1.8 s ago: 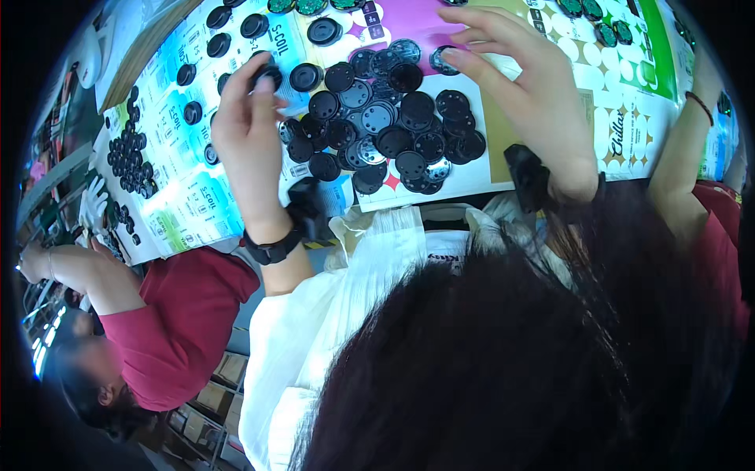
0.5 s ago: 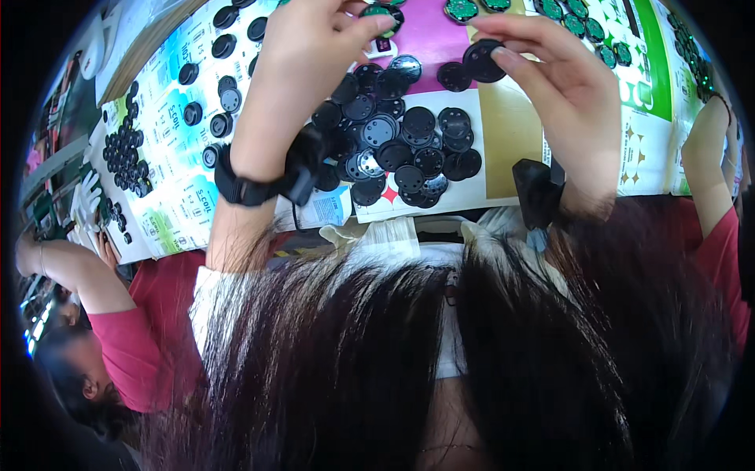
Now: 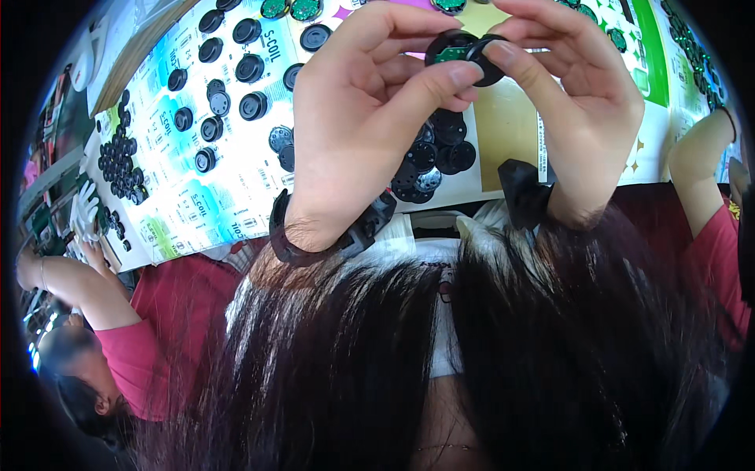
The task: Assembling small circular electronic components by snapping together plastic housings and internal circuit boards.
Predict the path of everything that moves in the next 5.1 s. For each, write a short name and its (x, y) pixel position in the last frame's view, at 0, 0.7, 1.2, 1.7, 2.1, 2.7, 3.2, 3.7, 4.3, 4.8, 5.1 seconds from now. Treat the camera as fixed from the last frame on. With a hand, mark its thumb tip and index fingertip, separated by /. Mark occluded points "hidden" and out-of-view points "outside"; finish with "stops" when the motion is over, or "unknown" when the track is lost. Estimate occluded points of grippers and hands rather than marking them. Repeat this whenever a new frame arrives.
black housing with green circuit board: (452, 55) (418, 93) (432, 107) (451, 108) (445, 115) (505, 151) (491, 171) (498, 169) (526, 138) (478, 104) (459, 93)
black perforated round cover: (487, 60) (463, 63) (471, 73) (469, 85) (459, 88) (456, 97) (449, 81) (452, 80) (488, 85) (493, 99) (489, 98)
left hand: (444, 63)/(438, 21) (408, 72)/(415, 25) (413, 73)/(426, 33) (410, 95)/(425, 36) (428, 102)/(442, 39) (424, 101)/(437, 41) (440, 96)/(451, 58) (463, 99)/(463, 51) (408, 72)/(457, 33) (431, 96)/(484, 49) (435, 97)/(477, 57)
right hand: (485, 58)/(492, 9) (462, 97)/(470, 22) (470, 102)/(477, 34) (461, 115)/(475, 50) (464, 120)/(464, 49) (461, 127)/(457, 52) (446, 126)/(466, 38) (460, 117)/(453, 44) (455, 128)/(476, 55) (461, 143)/(472, 32) (477, 143)/(497, 37)

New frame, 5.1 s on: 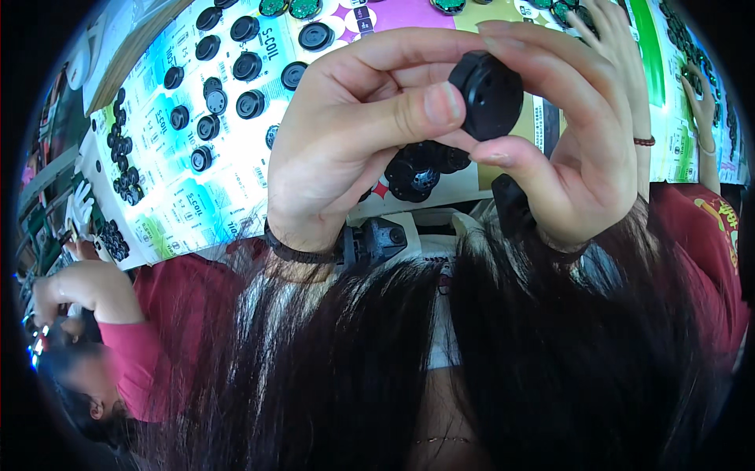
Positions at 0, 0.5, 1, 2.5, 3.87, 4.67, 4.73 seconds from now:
black housing with green circuit board: (483, 94) (493, 101) (459, 78) hidden (223, 136) stops
black perforated round cover: (493, 98) (504, 107) (465, 74) hidden hidden hidden hidden
black housing with green circuit board: hidden (272, 1) (272, 1) (272, 1) (343, 58) (379, 78) (382, 78)
black perforated round cover: hidden hidden hidden (334, 78) (388, 54) (401, 77) (404, 77)
left hand: (444, 96)/(480, 57) (454, 113)/(484, 60) (453, 87)/(467, 48) (258, 38)/(259, 3) (355, 66)/(346, 18) (343, 104)/(351, 32) (332, 110)/(349, 34)
right hand: (479, 142)/(502, 38) (486, 148)/(528, 48) (451, 109)/(473, 48) (333, 87)/(337, 54) (393, 73)/(397, 20) (427, 97)/(395, 36) (426, 97)/(394, 36)

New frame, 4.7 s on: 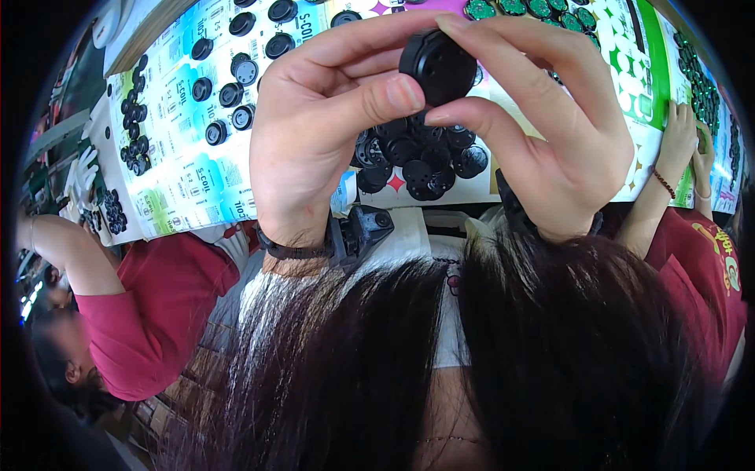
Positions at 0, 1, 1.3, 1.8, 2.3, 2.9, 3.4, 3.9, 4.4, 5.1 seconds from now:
black housing with green circuit board: (429, 65) (396, 94) (354, 98) (248, 132) (247, 141) stops
black perforated round cover: (447, 68) (397, 85) (357, 91) hidden hidden hidden hidden hidden hidden hidden
black housing with green circuit board: outside outside outside outside outside outside (472, 38) (461, 37) (471, 49) (476, 57)
black perforated round cover: hidden hidden (423, 84) (429, 79) (384, 95) (483, 48) (496, 57) (494, 49) (499, 54) (491, 63)
left hand: (382, 85)/(397, 25) (385, 97)/(405, 62) (352, 86)/(374, 63) (305, 146)/(252, 114) (277, 38)/(271, 3) outside (468, 45)/(471, 12) (470, 52)/(453, 2) (431, 50)/(443, 16) (451, 57)/(468, 17)
right hand: (461, 91)/(449, 29) (412, 108)/(400, 53) (430, 90)/(427, 41) (421, 91)/(416, 62) (389, 90)/(392, 71) (504, 44)/(478, 21) (521, 56)/(522, 19) (477, 79)/(503, 20) (491, 75)/(511, 21) (474, 99)/(462, 21)

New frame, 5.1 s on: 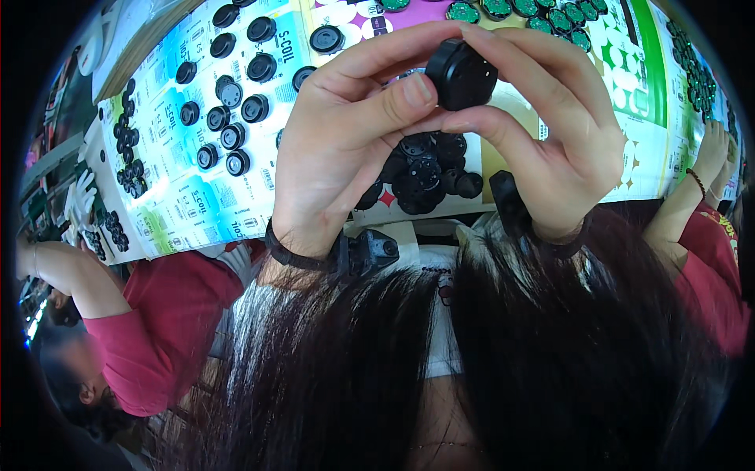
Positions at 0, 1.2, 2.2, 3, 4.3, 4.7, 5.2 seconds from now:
black housing with green circuit board: (452, 73) (444, 80) (337, 36) hidden (312, 25) stops
black perforated round cover: (470, 77) (444, 66) hidden hidden hidden hidden hidden
black housing with green circuit board: outside outside outside (412, 5) (470, 50) (438, 56) (467, 69)
black perforated round cover: hidden hidden (412, 80) (525, 37) (574, 70) (543, 73) (517, 86)
left hand: (420, 81)/(444, 26) (437, 76)/(449, 45) (341, 47)/(340, 14) (420, 0)/outside (464, 71)/(476, 45) (446, 53)/(453, 33) (461, 57)/(463, 38)
right hand: (455, 114)/(435, 33) (455, 110)/(458, 32) (420, 111)/(393, 96) (521, 50)/(520, 4) (572, 86)/(552, 57) (551, 82)/(539, 56) (534, 94)/(521, 51)

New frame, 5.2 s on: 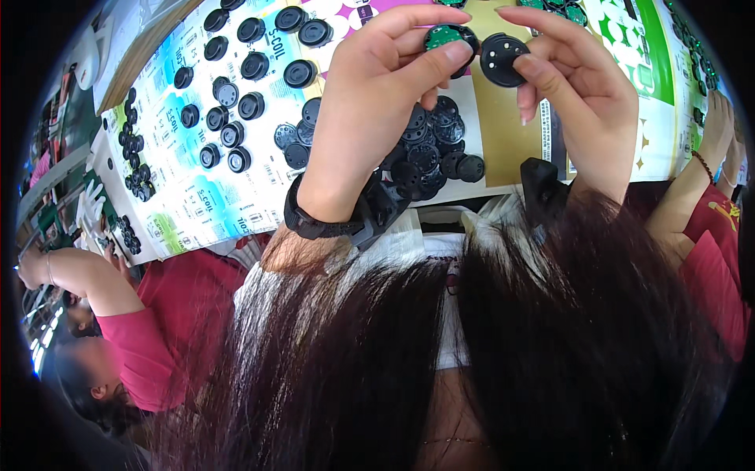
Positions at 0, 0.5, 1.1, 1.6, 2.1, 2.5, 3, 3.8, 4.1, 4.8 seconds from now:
black housing with green circuit board: (449, 47) (454, 47) (455, 45) (433, 47) (462, 53) (456, 54) (465, 62) (450, 69) (467, 84) (478, 74)
black perforated round cover: (505, 60) (495, 54) (518, 64) (473, 56) (482, 47) (505, 51) (478, 67) (455, 63) (469, 70) (524, 109)
left hand: (441, 35)/(443, 16) (456, 44)/(457, 26) (448, 29)/(449, 19) (424, 36)/(422, 24) (438, 44)/(457, 23) (436, 61)/(447, 30) (444, 75)/(447, 35) (454, 100)/(443, 38) (458, 128)/(437, 49) (422, 85)/(469, 43)
right hand: (523, 67)/(505, 23) (503, 73)/(492, 25) (501, 97)/(521, 31) (465, 92)/(476, 23) (480, 74)/(481, 18) (489, 85)/(507, 21) (463, 98)/(472, 30) (454, 90)/(451, 36) (444, 106)/(452, 60) (471, 150)/(523, 49)

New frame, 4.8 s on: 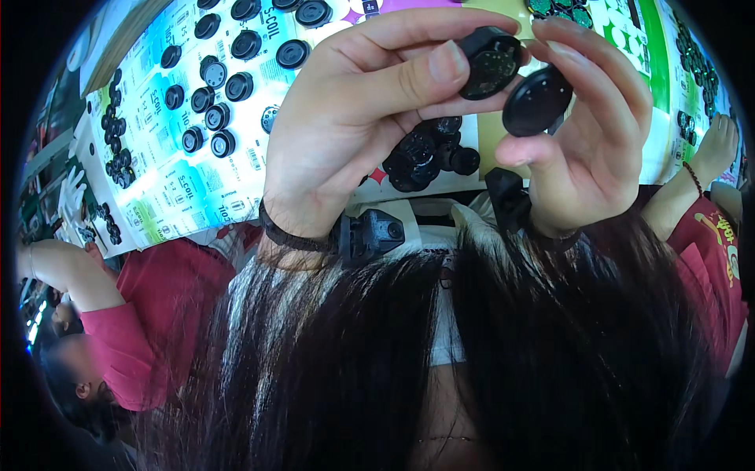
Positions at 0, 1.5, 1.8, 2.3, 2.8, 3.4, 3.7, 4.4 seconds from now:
black housing with green circuit board: (487, 62) (482, 98) (494, 130) (438, 41) (241, 43) hidden hidden (195, 23)
black perforated round cover: (537, 101) (485, 62) (493, 69) (445, 29) hidden hidden hidden hidden
black perforated round cover: hidden (356, 45) (356, 45) (356, 45) (356, 45) (356, 45) (351, 50) outside
left hand: (432, 67)/(477, 31) (482, 87)/(481, 31) (493, 87)/(507, 41) (444, 48)/(459, 16) (251, 37)/(216, 16) outside outside (489, 14)/outside
right hand: (476, 139)/(541, 41) (475, 100)/(492, 38) (514, 116)/(524, 10) (453, 52)/(453, 5) (450, 71)/(445, 32) (367, 52)/(349, 27) (366, 50)/(356, 39) (514, 43)/outside

